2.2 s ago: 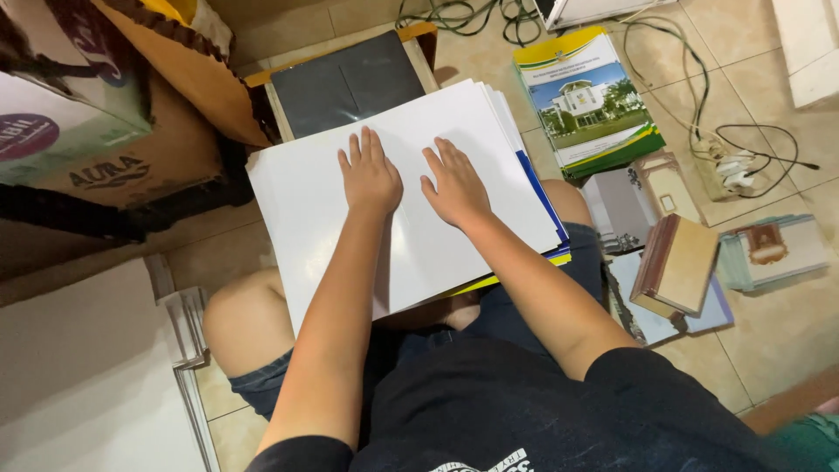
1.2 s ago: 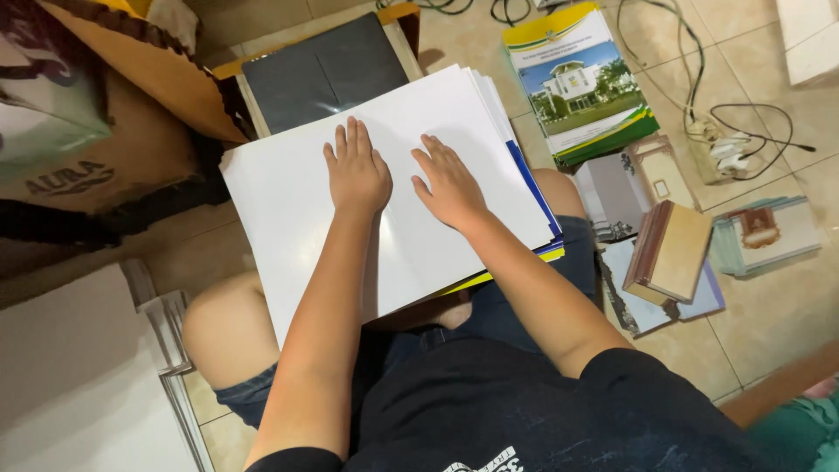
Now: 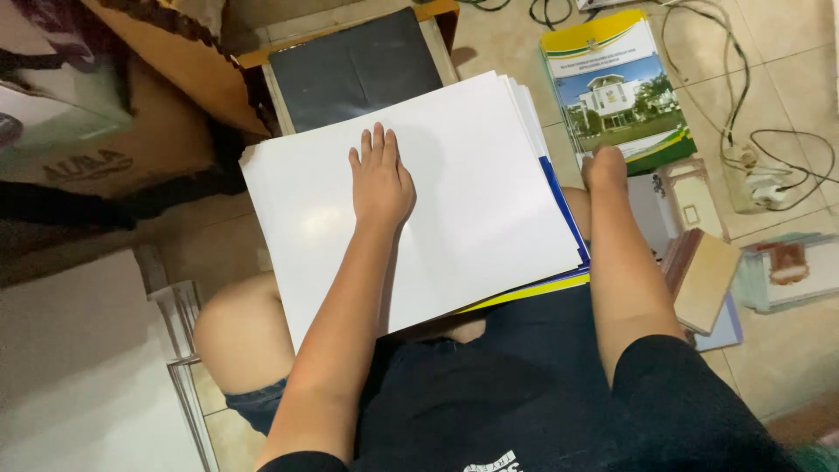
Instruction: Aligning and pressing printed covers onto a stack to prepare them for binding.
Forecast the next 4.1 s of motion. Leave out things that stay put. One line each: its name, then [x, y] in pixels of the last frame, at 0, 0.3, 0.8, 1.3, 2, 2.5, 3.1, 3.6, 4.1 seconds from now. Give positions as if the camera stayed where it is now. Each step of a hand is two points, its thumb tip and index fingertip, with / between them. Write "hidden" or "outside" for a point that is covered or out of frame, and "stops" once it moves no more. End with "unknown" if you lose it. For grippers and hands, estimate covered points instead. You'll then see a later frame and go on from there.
yellow-green printed cover with building photo: [615, 94] [616, 97] [593, 66] [463, 198] [466, 200] [458, 203] [449, 185] [394, 229] [390, 217]
left hand: [396, 163]/[389, 134] [409, 191]/[404, 161] [398, 218]/[394, 189] [395, 216]/[393, 194] [428, 252]/[397, 195] [422, 256]/[397, 198] [390, 234]/[396, 201] [223, 213]/[233, 194] [371, 202]/[363, 170]
right hand: [584, 162]/[595, 158] [582, 165]/[589, 161] [621, 108]/[619, 119] [449, 275]/[457, 280] [553, 222]/[562, 214] [546, 231]/[553, 212] [460, 205]/[450, 188] [398, 239]/[407, 198] [395, 234]/[401, 196]

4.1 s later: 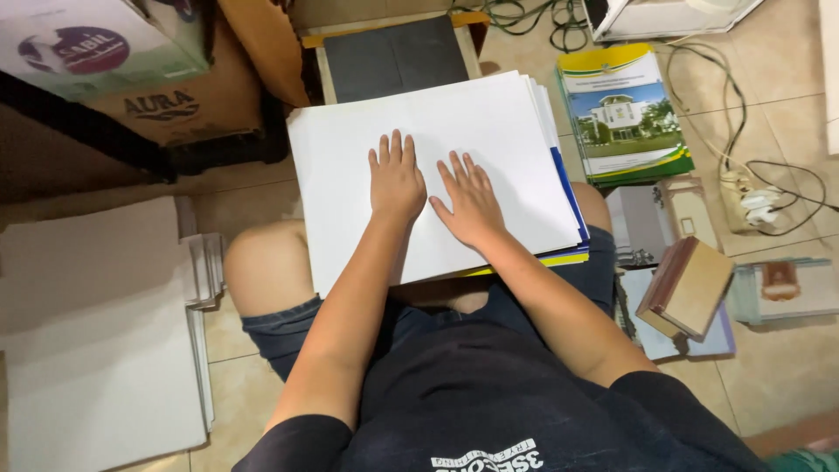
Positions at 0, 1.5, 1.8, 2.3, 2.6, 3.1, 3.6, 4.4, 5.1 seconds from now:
right hand: [433, 196]/[441, 164] [439, 195]/[432, 166] [424, 128]/[418, 102] [447, 218]/[439, 188] [427, 133]/[419, 107] [445, 229]/[431, 200] [418, 126]/[417, 100] [428, 153]/[423, 126] [441, 227]/[434, 197]

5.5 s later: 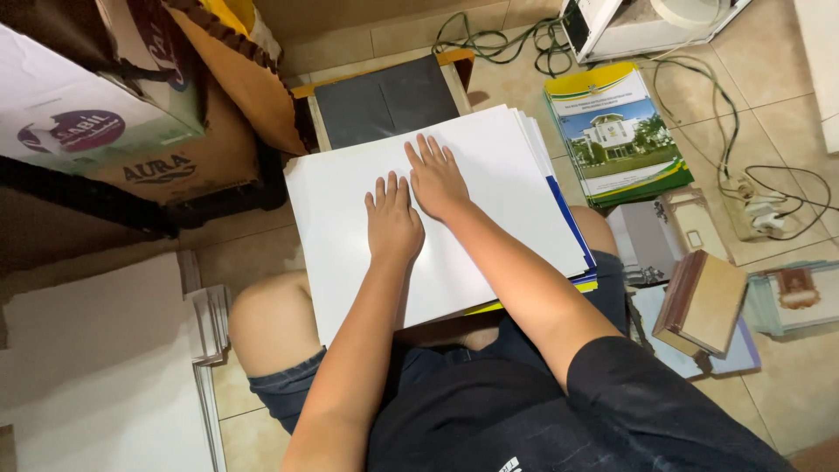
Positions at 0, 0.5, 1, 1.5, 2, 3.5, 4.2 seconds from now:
left hand: [405, 209]/[403, 182] [415, 208]/[402, 183] [424, 163]/[410, 141] [456, 253]/[439, 224] [433, 158]/[416, 138] [443, 209]/[429, 184] [438, 204]/[427, 179]
right hand: [415, 172]/[409, 147] [462, 204]/[458, 178] [477, 197]/[476, 172] [474, 192]/[474, 167] [479, 197]/[478, 171] [472, 188]/[472, 163] [591, 190]/[588, 178]

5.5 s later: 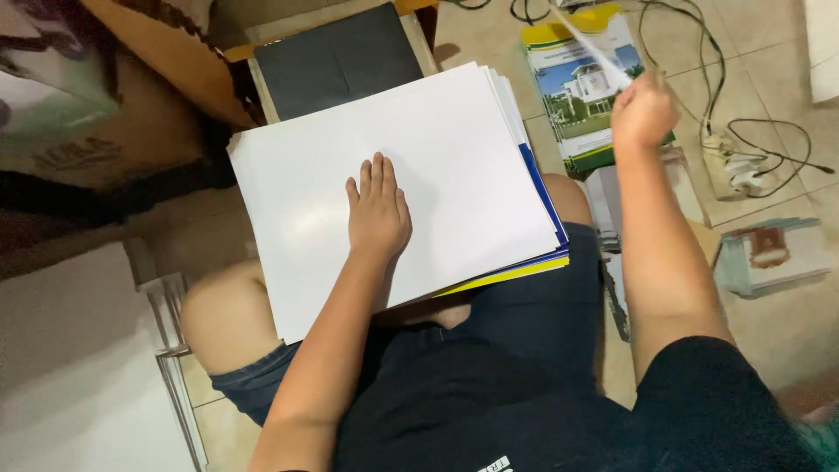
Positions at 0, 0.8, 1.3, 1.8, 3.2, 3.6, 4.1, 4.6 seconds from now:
yellow-green printed cover with building photo: [593, 50] [450, 187] [465, 193] [461, 185] [442, 169] [396, 204] [392, 208] [389, 205]
left hand: [398, 193]/[383, 162] [393, 203]/[386, 170] [391, 202]/[381, 169] [406, 197]/[388, 166] [406, 195]/[391, 170] [282, 178]/[277, 172] [368, 178]/[352, 150] [369, 179]/[363, 152]
right hand: [633, 95]/[634, 97] [557, 195]/[565, 183] [574, 211]/[565, 192] [557, 225]/[551, 201] [473, 197]/[454, 187] [397, 242]/[394, 202] [394, 244]/[391, 208] [388, 194]/[378, 165]

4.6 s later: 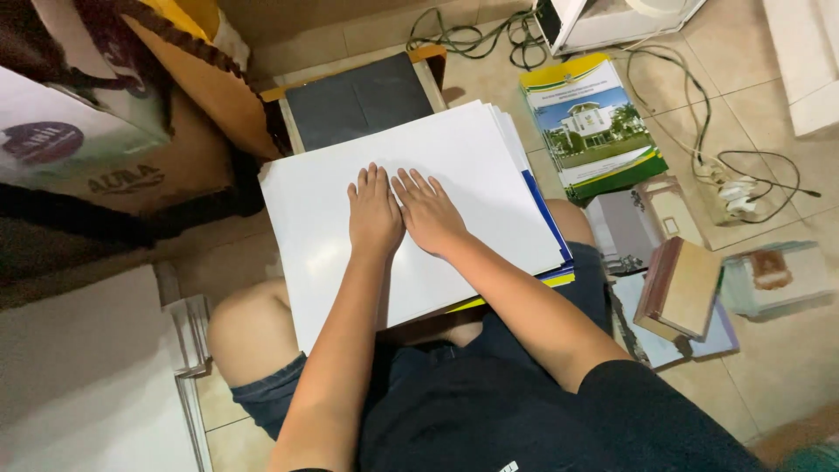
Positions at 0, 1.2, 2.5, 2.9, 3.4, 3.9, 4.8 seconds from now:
right hand: [405, 208]/[395, 183] [409, 216]/[398, 191] [404, 214]/[397, 182] [385, 177]/[381, 148] [406, 246]/[404, 212] [381, 178]/[380, 148] [377, 170]/[380, 141]

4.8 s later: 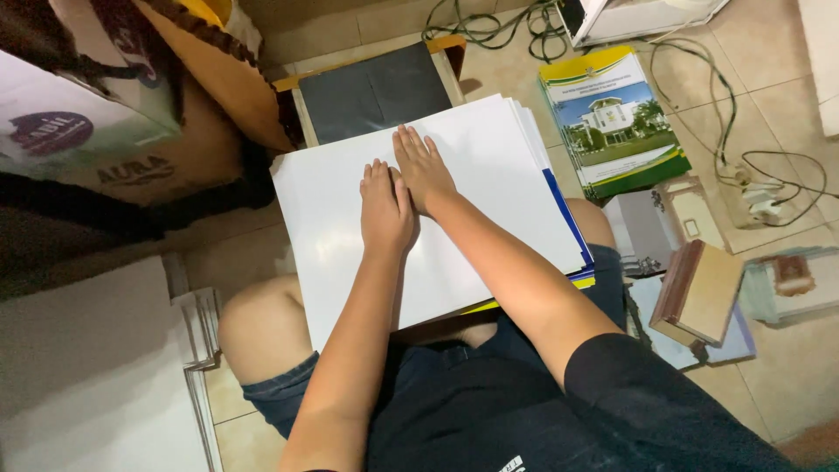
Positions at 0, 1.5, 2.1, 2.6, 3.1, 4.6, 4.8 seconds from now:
left hand: [401, 182]/[387, 168] [397, 180]/[383, 166] [389, 193]/[382, 169] [421, 203]/[408, 177] [414, 157]/[399, 135] [395, 194]/[386, 168] [397, 192]/[387, 168]
right hand: [391, 168]/[395, 137] [416, 243]/[414, 207] [416, 154]/[425, 127] [456, 168]/[471, 144] [457, 167]/[471, 143] [405, 198]/[402, 168] [417, 231]/[410, 197]

